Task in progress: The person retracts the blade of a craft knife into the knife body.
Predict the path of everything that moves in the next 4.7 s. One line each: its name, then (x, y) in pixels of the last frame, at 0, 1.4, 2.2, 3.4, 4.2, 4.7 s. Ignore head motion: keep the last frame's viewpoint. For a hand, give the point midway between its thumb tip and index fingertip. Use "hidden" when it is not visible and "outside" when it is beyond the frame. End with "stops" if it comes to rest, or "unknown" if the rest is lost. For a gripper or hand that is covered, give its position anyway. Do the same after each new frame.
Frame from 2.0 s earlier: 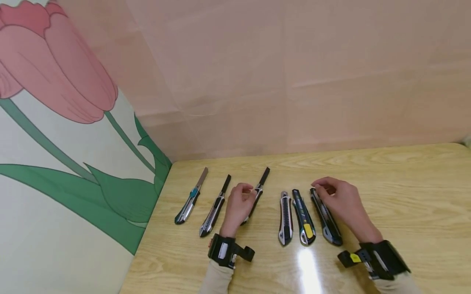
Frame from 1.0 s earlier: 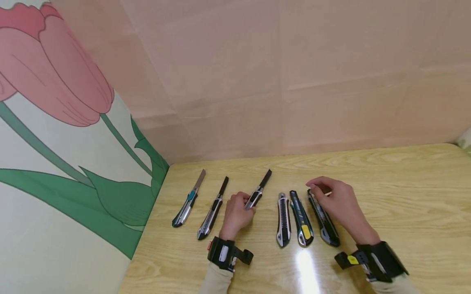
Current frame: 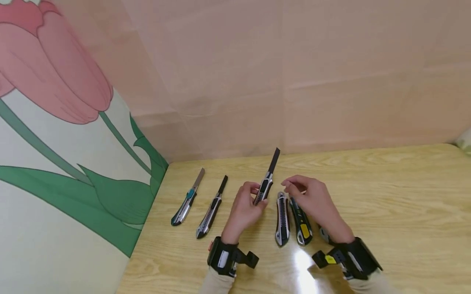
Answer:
silver and black craft knife: (263, 191) (284, 201) (277, 204) stops
left hand: (276, 194) (297, 193) (290, 193) stops
right hand: (297, 184) (294, 175) (288, 179) (288, 182) stops

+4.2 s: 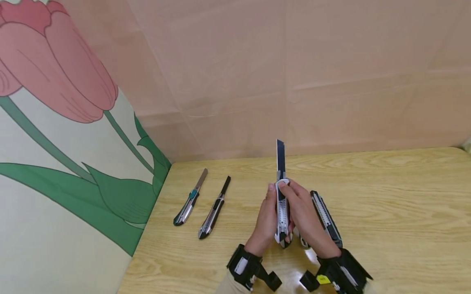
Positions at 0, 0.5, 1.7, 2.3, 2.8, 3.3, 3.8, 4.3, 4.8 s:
silver and black craft knife: (283, 207) (281, 207) (281, 208) (281, 207) (281, 208) (280, 207) (276, 205) stops
left hand: (295, 196) (294, 196) (293, 195) (294, 188) (293, 189) (292, 190) (288, 191) (285, 185) (284, 182)
right hand: (291, 186) (289, 185) (289, 188) (291, 189) (290, 190) (289, 191) (284, 189) (281, 190) (279, 189)

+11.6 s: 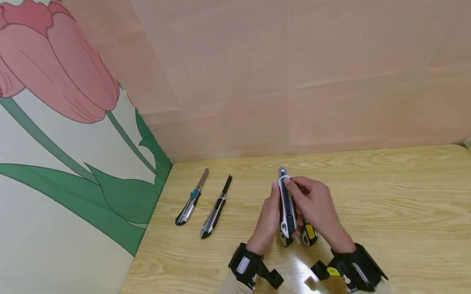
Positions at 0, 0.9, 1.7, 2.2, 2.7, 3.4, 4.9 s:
silver and black craft knife: (287, 204) (308, 201) (339, 202) (347, 208) (348, 209) (346, 211) (347, 229)
silver and black craft knife: (215, 213) (215, 213) (215, 213) (215, 213) (215, 213) (219, 211) (226, 208)
left hand: (300, 195) (275, 187) (237, 181) (227, 183) (227, 188) (229, 200) (242, 204)
right hand: (297, 182) (317, 177) (346, 180) (353, 189) (354, 190) (354, 191) (330, 182)

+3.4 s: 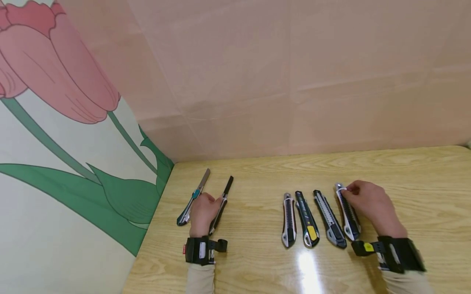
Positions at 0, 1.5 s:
silver and black craft knife: (348, 212) (349, 230)
left hand: (230, 200) (243, 204)
right hand: (356, 192) (332, 183)

